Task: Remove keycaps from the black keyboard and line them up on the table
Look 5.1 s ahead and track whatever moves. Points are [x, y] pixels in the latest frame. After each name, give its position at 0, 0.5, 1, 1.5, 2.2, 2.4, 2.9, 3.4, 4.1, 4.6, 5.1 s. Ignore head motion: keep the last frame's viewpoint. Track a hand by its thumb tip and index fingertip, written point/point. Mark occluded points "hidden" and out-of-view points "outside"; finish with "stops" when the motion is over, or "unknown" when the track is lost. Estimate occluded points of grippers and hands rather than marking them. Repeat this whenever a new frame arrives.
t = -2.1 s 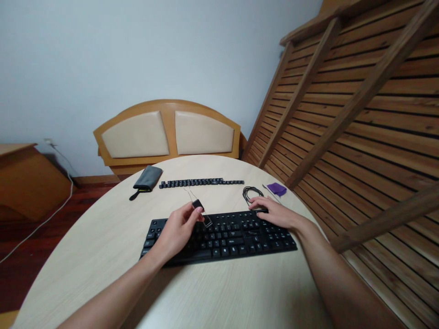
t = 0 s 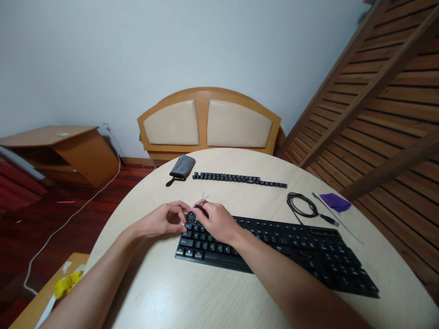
wire keycap puller with black handle: [199, 209] [196, 209] [202, 207] [207, 201] [206, 201] [206, 202] [205, 203] [205, 203] [201, 204] [196, 211] [199, 209]
black keycap: hidden hidden [192, 219] [192, 220] [193, 194] [195, 181] stops
left hand: [188, 229]/[186, 227] [189, 229]/[188, 227] [190, 227]/[189, 228] [190, 225]/[190, 225] [192, 196]/[191, 193] [195, 184]/[194, 182] [194, 182]/[194, 180] [194, 182]/[194, 178] [197, 208]/[199, 204] [191, 227]/[203, 217] [193, 228]/[201, 222]
right hand: [194, 209]/[195, 217] [193, 213]/[191, 214] [196, 209]/[193, 214] [201, 204]/[198, 208] [202, 203]/[198, 206] [201, 204]/[199, 207] [200, 206]/[199, 209] [201, 205]/[199, 209] [196, 205]/[195, 211] [191, 215]/[191, 220] [192, 212]/[196, 220]

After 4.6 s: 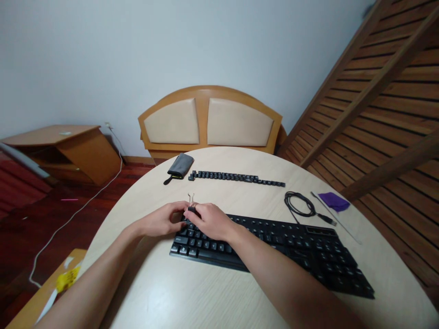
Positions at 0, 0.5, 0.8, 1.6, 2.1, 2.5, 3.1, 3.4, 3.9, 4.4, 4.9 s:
wire keycap puller with black handle: [191, 209] [195, 207] [188, 216] [199, 203] [205, 194] stops
black keycap: hidden hidden hidden [194, 221] [194, 212] [197, 208] [196, 206] [196, 205] [196, 209] stops
left hand: [186, 225]/[199, 215] [187, 226]/[196, 220] [186, 226]/[193, 224] [192, 225]/[193, 223] [193, 213]/[197, 213] [195, 210]/[198, 206] [194, 207]/[198, 202] [194, 207]/[196, 205] [195, 209]/[201, 207] stops
right hand: [186, 213]/[186, 218] [187, 210]/[191, 218] [184, 221]/[189, 223] [191, 206]/[192, 217] [197, 194]/[195, 203] [200, 192]/[197, 200] [199, 193]/[197, 200] [199, 193]/[197, 200] [199, 193]/[199, 201] [198, 194]/[199, 202] [200, 195]/[199, 205]

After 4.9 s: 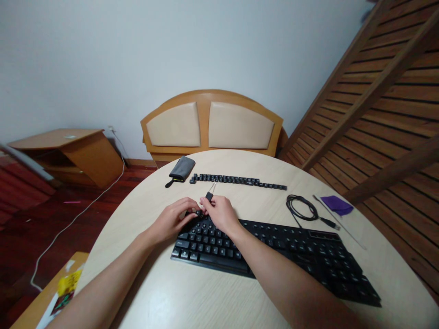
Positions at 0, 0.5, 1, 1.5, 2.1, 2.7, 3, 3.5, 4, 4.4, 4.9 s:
wire keycap puller with black handle: [209, 196] [207, 197] [207, 198] [207, 198] [207, 199] [203, 201] [201, 203] [200, 213] [200, 212] [196, 219] [201, 212]
black keycap: [200, 213] [196, 179] stops
left hand: [196, 214]/[201, 212] [194, 181]/[197, 177] [197, 183]/[199, 181] [196, 183]/[199, 180] [196, 183]/[199, 179] [198, 207]/[195, 207] [191, 221]/[192, 216] stops
right hand: [201, 198]/[200, 208] [201, 199]/[201, 207] [201, 199]/[201, 209] [201, 199]/[201, 208] [201, 200]/[201, 209] [197, 200]/[195, 209] [195, 203]/[195, 211] [194, 219]/[201, 224] [194, 218]/[203, 221] [192, 226]/[201, 225] [195, 218]/[203, 223]

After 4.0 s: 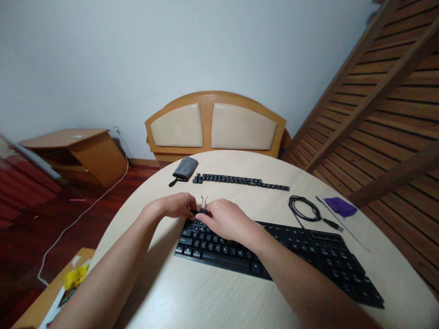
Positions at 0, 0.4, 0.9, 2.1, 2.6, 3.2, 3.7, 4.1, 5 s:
wire keycap puller with black handle: [203, 211] [200, 217] [204, 211] [217, 191] [220, 188] [222, 185] [222, 187] [220, 190] [217, 193]
black keycap: hidden hidden hidden [206, 205] [210, 200] [211, 199] [211, 200] [203, 180] [204, 182]
left hand: [193, 218]/[195, 216] [192, 218]/[195, 214] [195, 218]/[194, 216] [208, 206]/[205, 206] [211, 202]/[208, 199] [213, 200]/[215, 200] [214, 202]/[216, 201] [204, 182]/[204, 178] [204, 184]/[206, 182]
right hand: [198, 216]/[206, 219] [195, 224]/[204, 224] [199, 217]/[206, 222] [208, 192]/[206, 198] [213, 187]/[209, 193] [216, 184]/[214, 192] [217, 186]/[216, 193] [215, 190]/[213, 196] [213, 193]/[211, 201]

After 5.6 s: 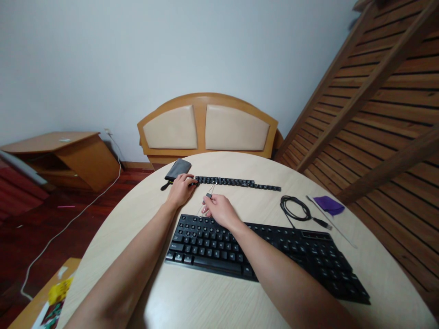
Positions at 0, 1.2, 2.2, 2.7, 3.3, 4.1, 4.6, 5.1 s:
wire keycap puller with black handle: [209, 196] [207, 200] [207, 218] [202, 221] [205, 219] [211, 212] [216, 207] [216, 207]
left hand: [195, 185]/[198, 183] [195, 216]/[201, 214] [197, 218]/[203, 218] [197, 218]/[202, 218] [198, 218]/[203, 219] [200, 232]/[203, 228] [202, 224]/[205, 221] [202, 226]/[208, 223]
right hand: [203, 197]/[202, 205] [202, 196]/[202, 202] [201, 221]/[198, 225] [196, 234]/[194, 232] [202, 223]/[206, 233] [206, 214]/[204, 225] [210, 209]/[208, 215] [210, 209]/[207, 214]

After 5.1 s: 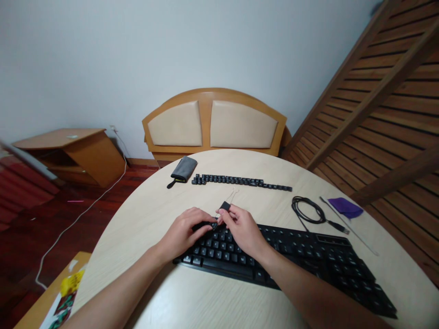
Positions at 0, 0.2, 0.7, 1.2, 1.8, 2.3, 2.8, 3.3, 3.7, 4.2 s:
black keycap: [215, 225] [215, 225] [216, 225] [217, 226] [205, 201] [210, 184] stops
left hand: [212, 227]/[217, 224] [211, 227]/[219, 223] [212, 229]/[220, 223] [212, 230]/[219, 226] [203, 204]/[206, 201] [210, 186]/[212, 183] [208, 185]/[209, 182] [207, 184]/[209, 181] [207, 184]/[209, 181] [208, 195]/[210, 192]

